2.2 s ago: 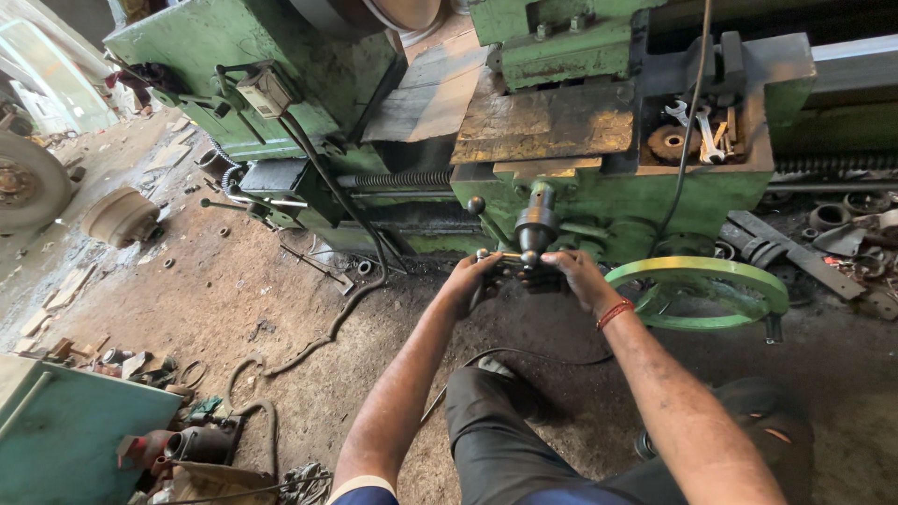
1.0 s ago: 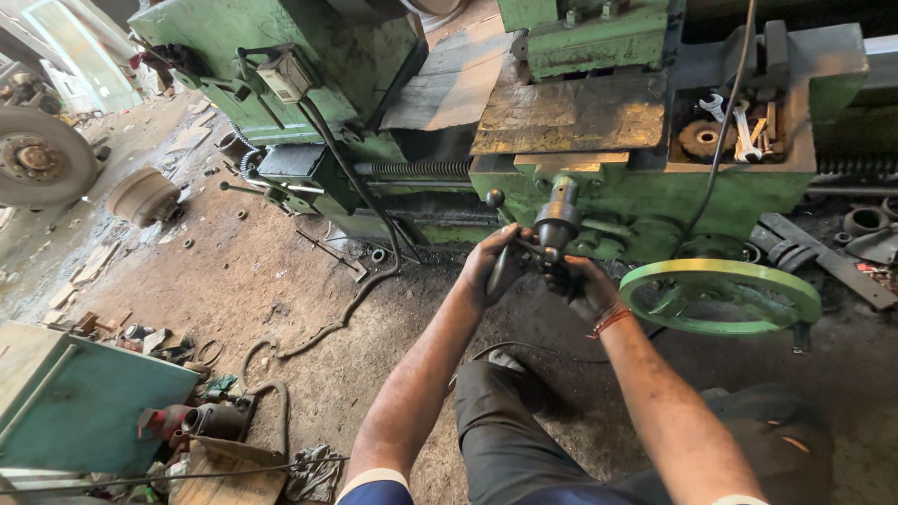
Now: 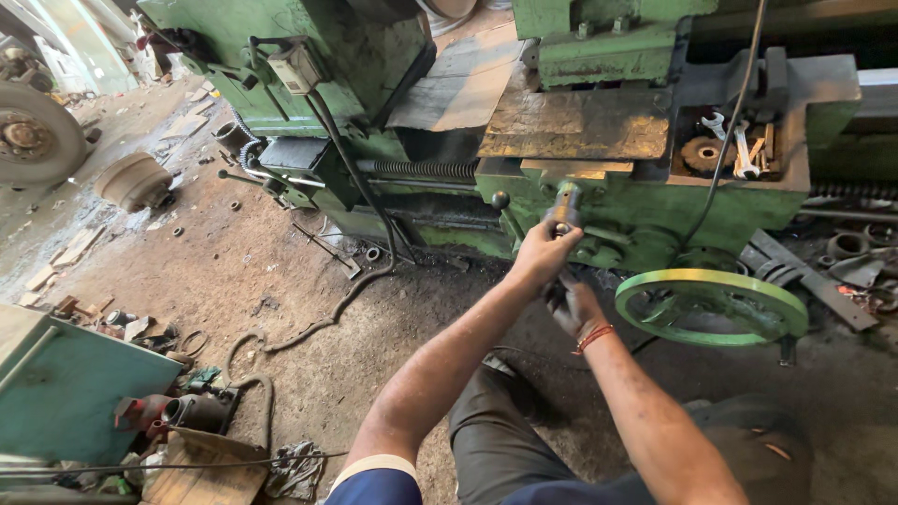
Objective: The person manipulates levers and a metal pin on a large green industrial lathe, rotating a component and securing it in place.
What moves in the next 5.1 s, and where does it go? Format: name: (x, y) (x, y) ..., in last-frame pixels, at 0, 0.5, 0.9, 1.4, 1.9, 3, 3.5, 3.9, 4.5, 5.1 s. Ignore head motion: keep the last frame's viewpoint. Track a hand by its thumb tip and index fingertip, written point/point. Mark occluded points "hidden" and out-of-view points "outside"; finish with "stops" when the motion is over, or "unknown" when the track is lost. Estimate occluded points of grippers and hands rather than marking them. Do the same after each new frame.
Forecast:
metal lathe crank handle: (560, 257) (566, 258) (551, 248) (557, 245) (565, 249) (577, 271) (575, 272) (571, 276) (571, 274) (559, 263)
left hand: (577, 231)/(571, 230) (582, 227)/(575, 229) (515, 219)/(518, 213) (540, 231)/(517, 231) (557, 244)/(541, 245) (568, 264)/(530, 260) (572, 264)/(531, 253) (573, 267)/(538, 253) (555, 269)/(536, 252) (562, 237)/(548, 233)
right hand: (561, 266)/(553, 262) (563, 267)/(558, 263) (544, 231)/(533, 248) (552, 251)/(542, 250) (566, 263)/(569, 255) (579, 290)/(551, 263) (577, 292)/(555, 265) (574, 292)/(558, 266) (562, 282)/(562, 273) (548, 273)/(552, 271)

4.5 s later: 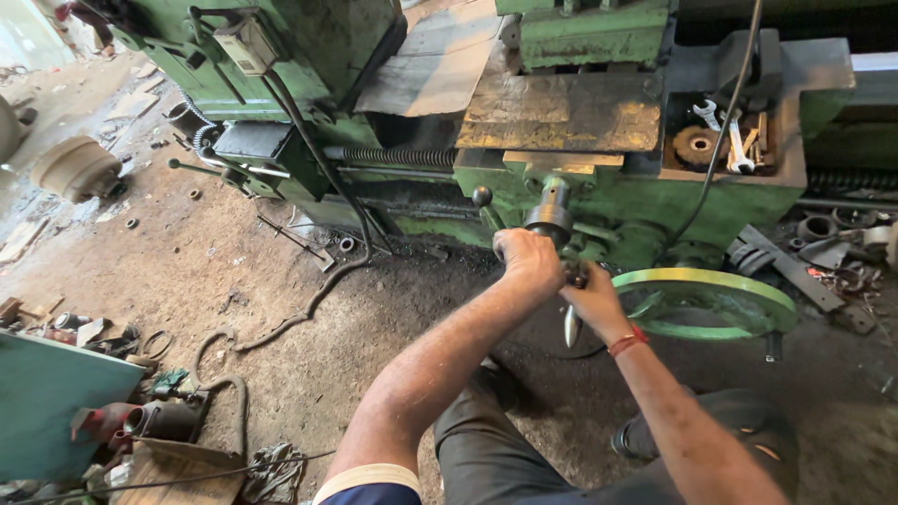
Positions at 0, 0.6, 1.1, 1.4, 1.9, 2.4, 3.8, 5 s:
metal lathe crank handle: (564, 276) (552, 266) (545, 265) (541, 266) (538, 267) (531, 264) (529, 259) (532, 257)
left hand: (548, 272)/(528, 253) (558, 242)/(542, 236) (572, 212)/(565, 234) (583, 213)/(570, 227) (596, 220)/(584, 228) (602, 227)/(587, 241) (599, 252)/(594, 259) (605, 267)/(601, 272)
right hand: (554, 285)/(555, 274) (539, 273)/(542, 270) (530, 268)/(532, 280) (526, 264)/(525, 277) (509, 260)/(508, 270) (502, 257)/(501, 270) (493, 246)/(492, 259) (491, 229)/(493, 246)

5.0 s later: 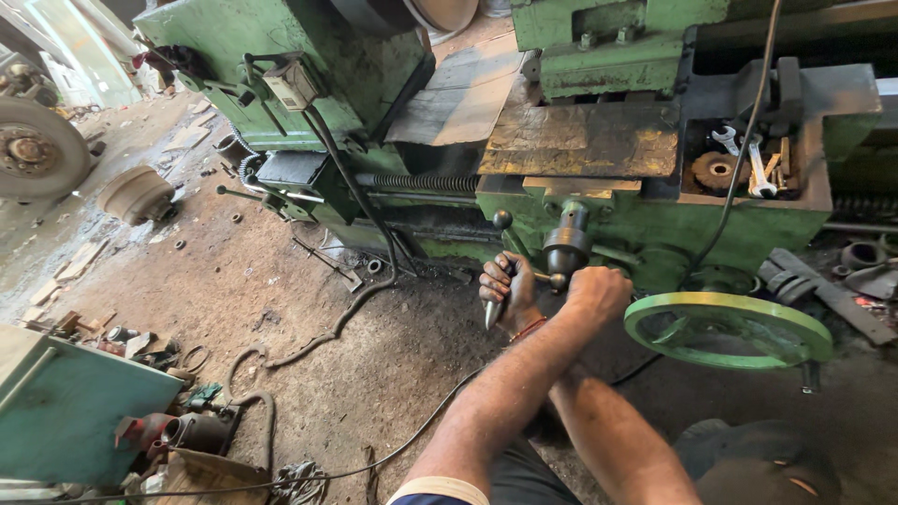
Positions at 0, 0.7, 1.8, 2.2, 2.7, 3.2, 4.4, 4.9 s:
left hand: (618, 290)/(615, 295) (609, 296)/(605, 297) (486, 254)/(488, 249) (553, 292)/(541, 283) (567, 278)/(529, 269) (520, 258)/(530, 267) (558, 281)/(554, 274) (562, 284)/(552, 278)
right hand: (505, 252)/(507, 268) (513, 244)/(519, 262) (514, 242)/(510, 259) (506, 252)/(514, 266) (514, 244)/(525, 261) (526, 241)/(542, 261) (552, 255)/(559, 275) (565, 260)/(560, 278)

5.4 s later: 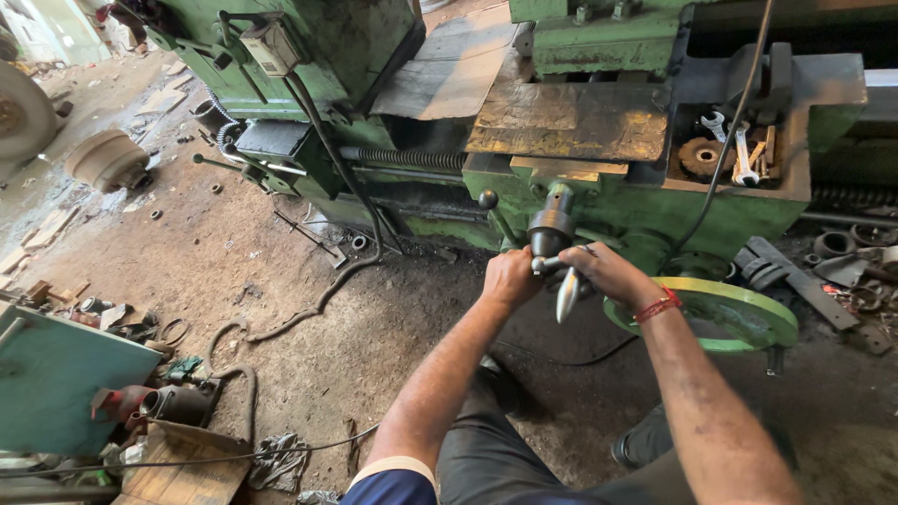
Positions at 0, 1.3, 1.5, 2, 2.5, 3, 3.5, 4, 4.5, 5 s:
metal lathe crank handle: (553, 267) (549, 269) (551, 270) (551, 269) (552, 271) (548, 270) (546, 275) (540, 275) (541, 271) (530, 274)
left hand: (542, 268)/(532, 261) (522, 257)/(518, 258) (522, 253)/(518, 255) (522, 250)/(519, 250) (523, 250)/(521, 244) (550, 245)/(537, 234) (562, 222)/(563, 226) (580, 229)/(568, 235) (587, 230)/(572, 240) (590, 240)/(580, 250)
right hand: (565, 255)/(560, 272) (550, 279)/(562, 273) (549, 280)/(561, 273) (547, 281)/(560, 271) (547, 280)/(554, 275) (536, 281)/(546, 283) (533, 278)/(537, 283) (524, 278)/(527, 280) (510, 285)/(513, 284) (511, 297)/(514, 292)

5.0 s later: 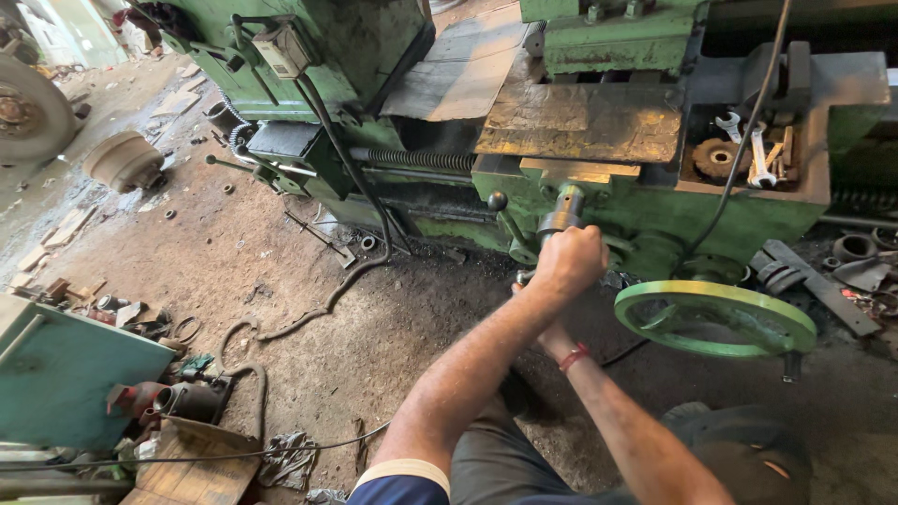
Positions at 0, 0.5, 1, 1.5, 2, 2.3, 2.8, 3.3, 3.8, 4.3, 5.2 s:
left hand: (600, 241)/(589, 251) (602, 254)/(595, 260) (616, 251)/(615, 249) (606, 272)/(600, 272) (606, 279)/(600, 279) (606, 281)/(599, 280) (605, 283)/(599, 280) (596, 280)/(590, 274) (588, 276)/(582, 268) (583, 271)/(577, 261) (533, 305)/(537, 306)
right hand: (519, 299)/(522, 293) (623, 242)/(600, 253) (523, 214)/(530, 214) (481, 268)/(507, 264) (485, 258)/(503, 253) (489, 253)/(501, 249) (501, 244)/(502, 242) (504, 236)/(510, 246) (518, 236)/(519, 248) (534, 241)/(540, 253) (553, 249)/(572, 262)

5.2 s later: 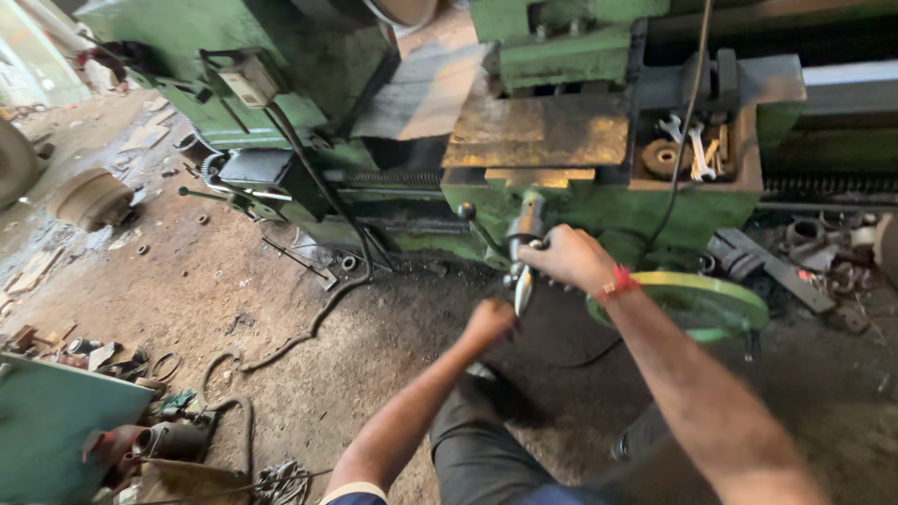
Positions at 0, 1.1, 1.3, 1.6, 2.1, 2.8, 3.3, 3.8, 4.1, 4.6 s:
metal lathe crank handle: (521, 275) (548, 279) (550, 282) (547, 283) (542, 285) (535, 285) (525, 287) (523, 284) (523, 282) (515, 279)
left hand: (515, 310)/(519, 311) (538, 262)/(509, 269) (541, 262)/(506, 269) (540, 264)/(507, 268) (538, 270)/(511, 265) (534, 255)/(517, 254) (546, 233)/(540, 245) (565, 241)/(555, 249) (573, 245)/(559, 254) (568, 258)/(563, 264)
right hand: (524, 253)/(543, 264) (558, 292)/(529, 282) (556, 294)/(529, 282) (553, 295)/(533, 280) (545, 296)/(542, 286) (528, 291)/(533, 291) (516, 289)/(519, 296) (503, 284)/(500, 294) (498, 288)/(494, 296) (491, 280)/(483, 289)

